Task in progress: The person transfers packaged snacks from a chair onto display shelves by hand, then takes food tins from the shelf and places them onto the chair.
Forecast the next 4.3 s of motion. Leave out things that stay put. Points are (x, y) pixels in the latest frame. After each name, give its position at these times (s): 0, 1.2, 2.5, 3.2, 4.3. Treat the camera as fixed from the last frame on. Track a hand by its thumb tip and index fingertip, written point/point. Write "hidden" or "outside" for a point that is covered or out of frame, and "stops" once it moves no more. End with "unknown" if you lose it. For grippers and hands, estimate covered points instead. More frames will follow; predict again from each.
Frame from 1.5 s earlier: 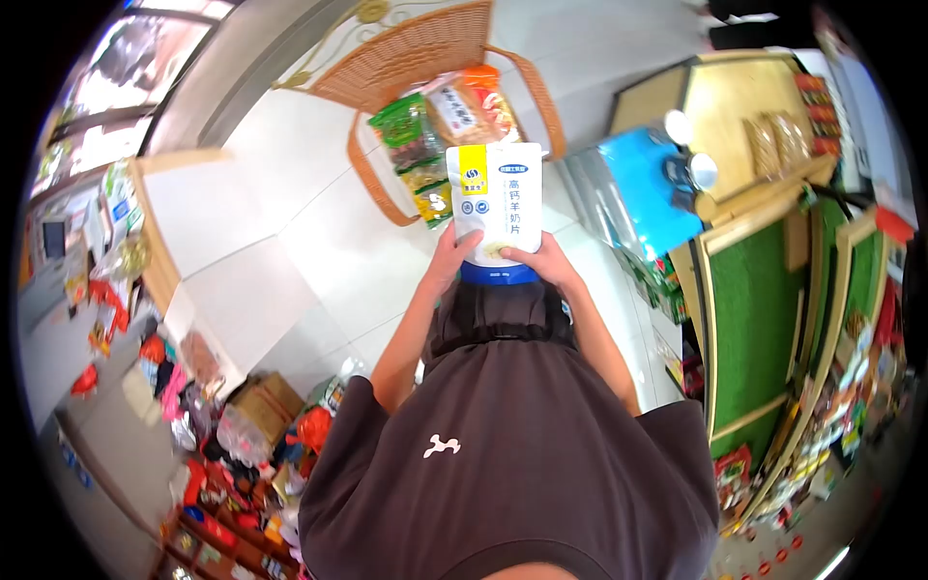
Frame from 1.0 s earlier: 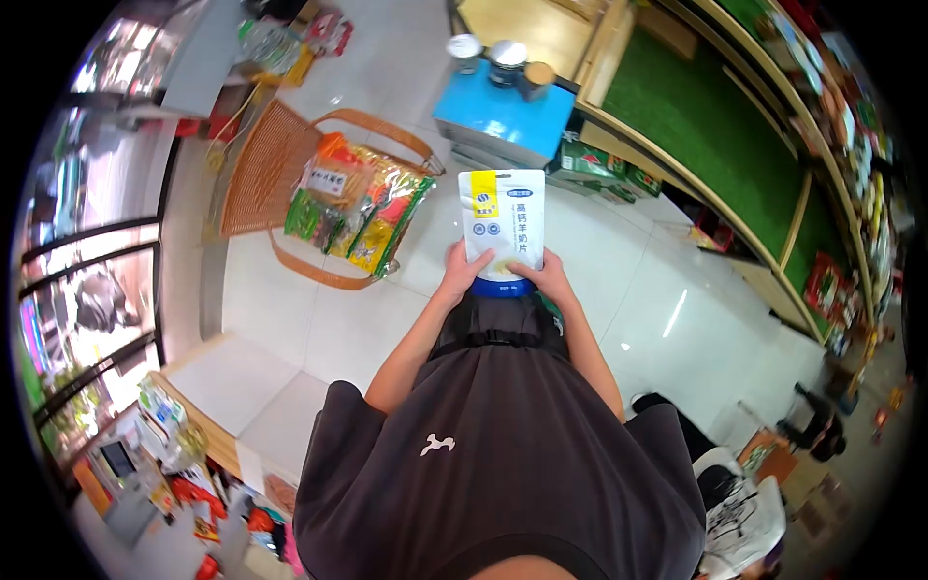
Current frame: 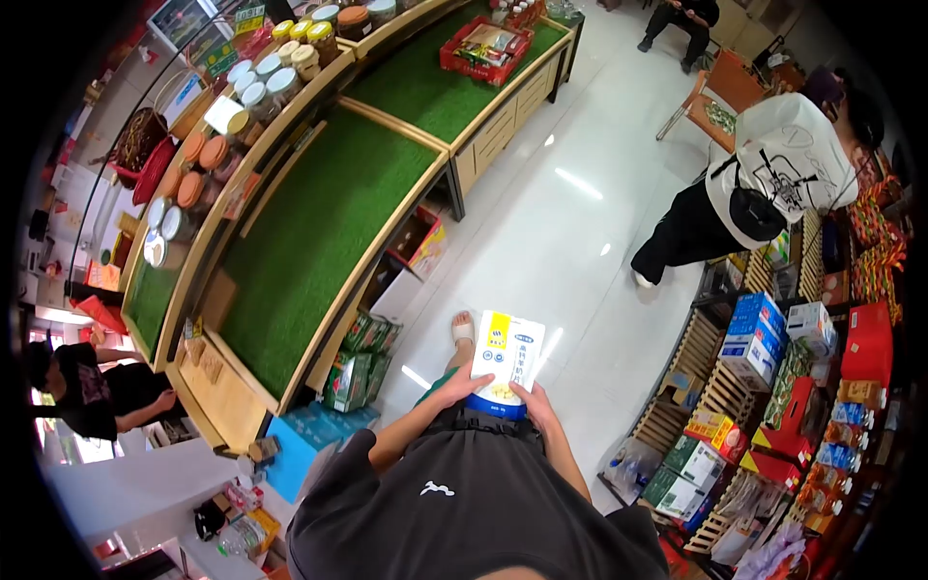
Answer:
white, yellow and blue milk tablet pouch: (506, 362) (553, 155) (494, 47) (477, 47) (476, 47)
left hand: (493, 376)/(493, 363) (552, 150)/(546, 155) (501, 52)/(495, 57) (502, 58)/(491, 61) (509, 61)/(505, 63)
right hand: (513, 385)/(511, 379) (570, 158)/(566, 166) (507, 39)/(503, 41) (490, 39)/(487, 40) (515, 46)/(510, 45)

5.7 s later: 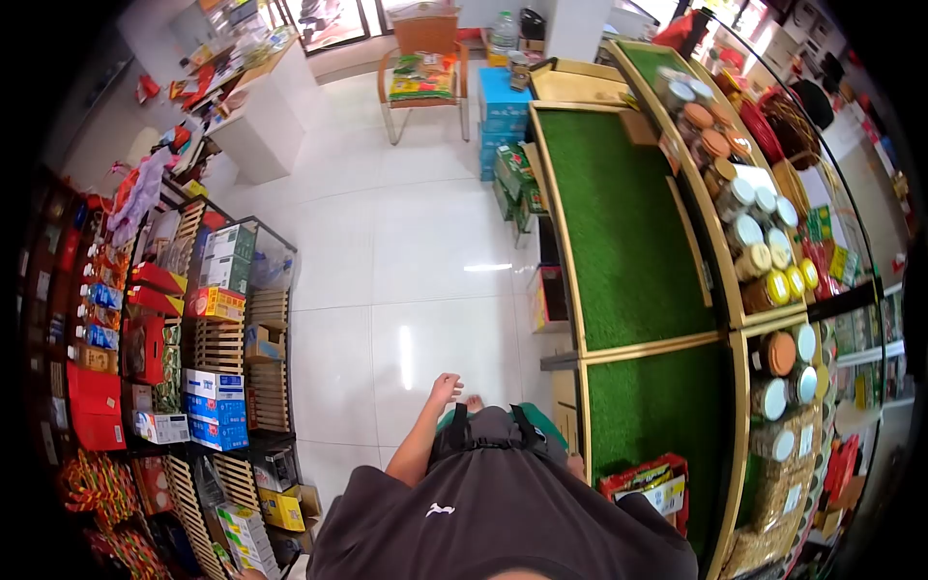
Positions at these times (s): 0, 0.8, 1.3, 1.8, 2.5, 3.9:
left hand: (459, 375)/(460, 377) (434, 296)/(431, 300) (403, 222)/(405, 224) (386, 164)/(387, 170) (389, 104)/(387, 111) (421, 77)/(414, 84)
right hand: (561, 452)/(574, 451) (547, 272)/(545, 277) (537, 236)/(538, 244) (477, 138)/(479, 142) (479, 115)/(479, 121) (431, 62)/(442, 70)

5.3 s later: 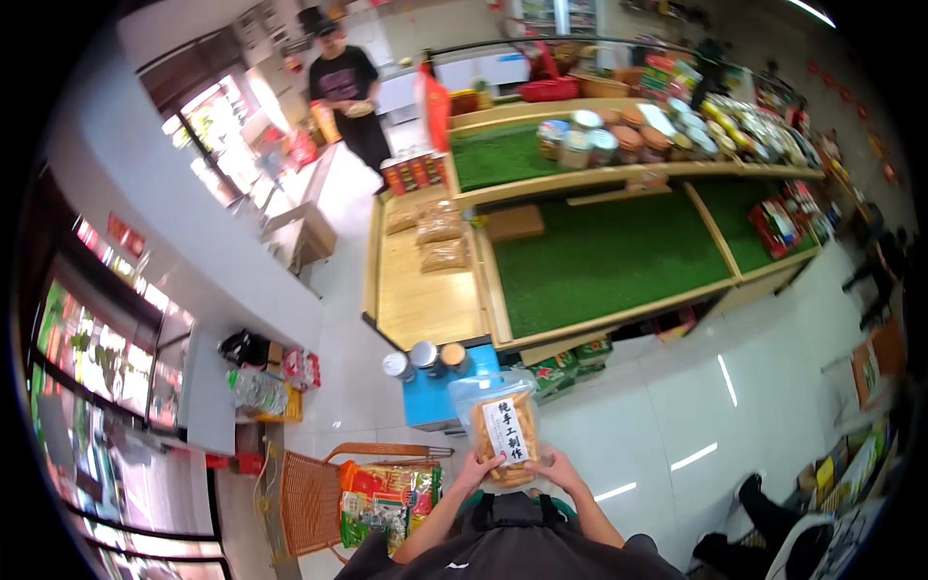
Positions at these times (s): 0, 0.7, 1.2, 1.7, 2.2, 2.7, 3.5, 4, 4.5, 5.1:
clear bag of golden snacks with white label: (502, 428) (654, 415) (667, 363) (726, 359) (759, 360) (791, 318) (809, 290) (818, 269) (802, 234) (789, 223)
left hand: (503, 458)/(498, 443) (640, 425)/(636, 417) (654, 372)/(647, 370) (721, 362)/(716, 362) (757, 359)/(750, 361) (783, 317)/(779, 321) (812, 288)/(805, 290) (820, 266)/(815, 269) (807, 235)/(798, 237) (796, 228)/(792, 235)
right hand: (528, 466)/(532, 449) (642, 443)/(648, 441) (662, 389)/(663, 392) (722, 379)/(717, 381) (758, 375)/(751, 381) (796, 323)/(790, 333) (817, 301)/(812, 307) (825, 279)/(820, 284) (815, 238)/(809, 243) (802, 223)/(798, 227)

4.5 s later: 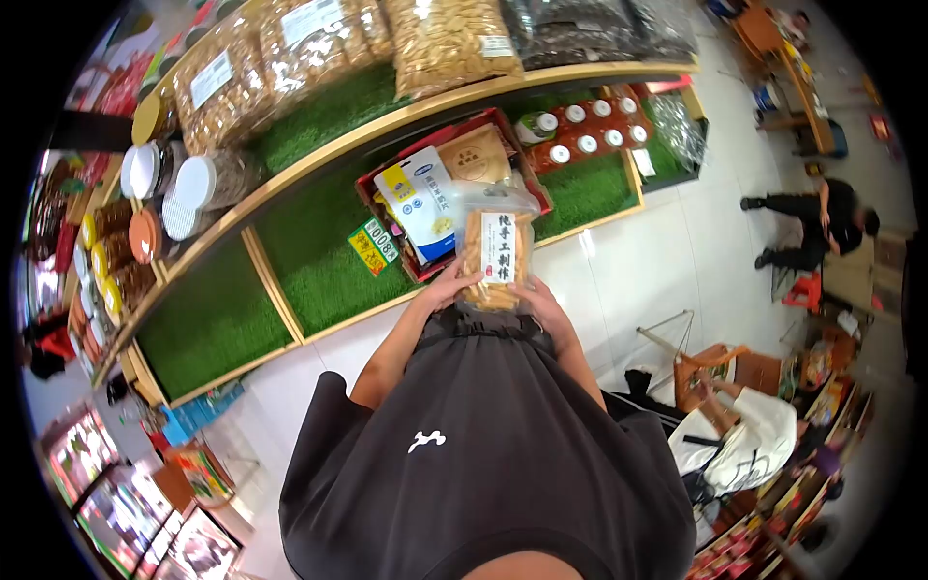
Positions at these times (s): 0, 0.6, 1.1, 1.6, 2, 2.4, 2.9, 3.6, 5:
clear bag of golden snacks with white label: (494, 249) (481, 198) (474, 178) (474, 178) (474, 178) (474, 178) (474, 178) hidden hidden
left hand: (483, 274)/(478, 254) (476, 233)/(469, 239) (462, 245)/(459, 246) (488, 317)/(486, 316) (494, 337)/(497, 334) (446, 408)/(452, 396) (395, 446)/(398, 434) (304, 464)/(304, 456) (214, 524)/(221, 528)
right hand: (514, 285)/(515, 273) (512, 215)/(511, 208) (518, 203)/(520, 185) (527, 254)/(525, 251) (525, 317)/(522, 319) (461, 404)/(468, 395) (399, 448)/(404, 428) (286, 449)/(284, 444) (184, 492)/(183, 485)

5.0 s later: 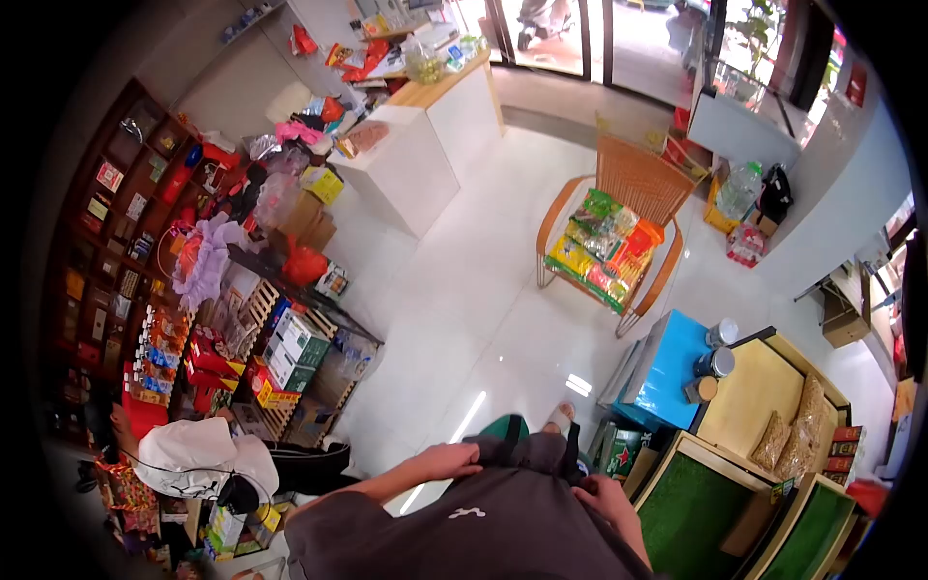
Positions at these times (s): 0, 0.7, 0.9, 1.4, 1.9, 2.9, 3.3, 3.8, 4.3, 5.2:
left hand: (484, 469)/(470, 459) (513, 364)/(515, 357) (505, 326)/(507, 322) (484, 258)/(488, 259) (516, 265)/(511, 268) (528, 259)/(528, 268) (536, 244)/(533, 249) (514, 241)/(514, 259) (505, 240)/(506, 245) (501, 267)/(503, 269)
right hand: (575, 491)/(586, 488) (603, 411)/(610, 408) (592, 378)/(598, 378) (577, 316)/(574, 319) (577, 292)/(581, 300) (646, 324)/(635, 337) (646, 335)/(639, 343) (632, 311)/(628, 316) (625, 336)/(625, 342) (652, 375)/(642, 379)

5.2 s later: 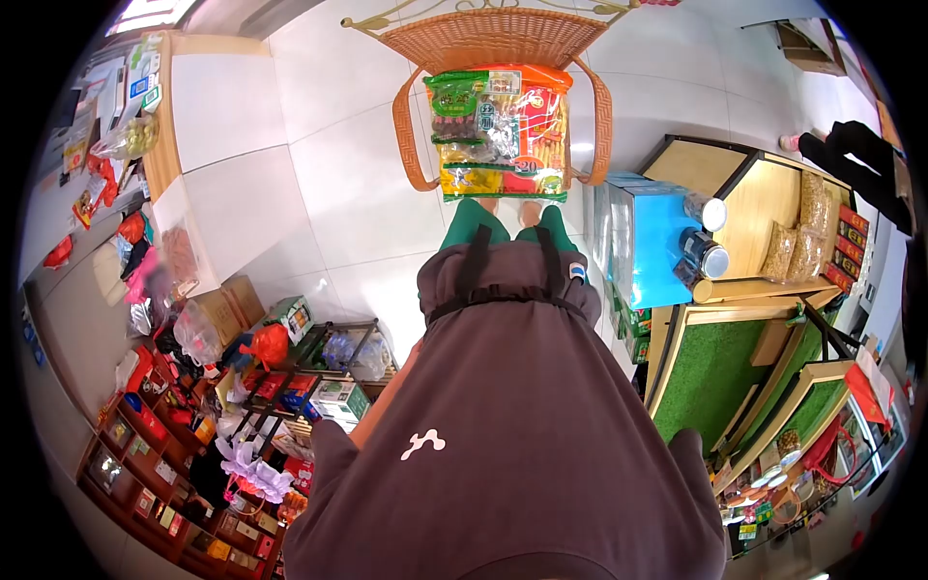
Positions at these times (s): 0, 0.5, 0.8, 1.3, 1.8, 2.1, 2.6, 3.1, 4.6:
green snack bag with clear window: (455, 106) (455, 106) (455, 106) (458, 119) (473, 146) (494, 159) (559, 251) (591, 368) (621, 472)
left hand: (435, 345)/(437, 338) (416, 301)/(418, 300) (459, 145)/(447, 126) (449, 140)/(439, 136) (459, 159)/(454, 153) (477, 157)/(482, 156) (543, 252)/(554, 225) (589, 373)/(597, 354) (624, 477)/(631, 464)
right hand: (638, 425)/(630, 417) (600, 294)/(595, 288) (534, 169)/(541, 170) (467, 141)/(478, 140) (492, 165)/(500, 157) (505, 197)/(519, 183) (552, 289)/(571, 274) (568, 380)/(572, 371) (609, 473)/(610, 465)

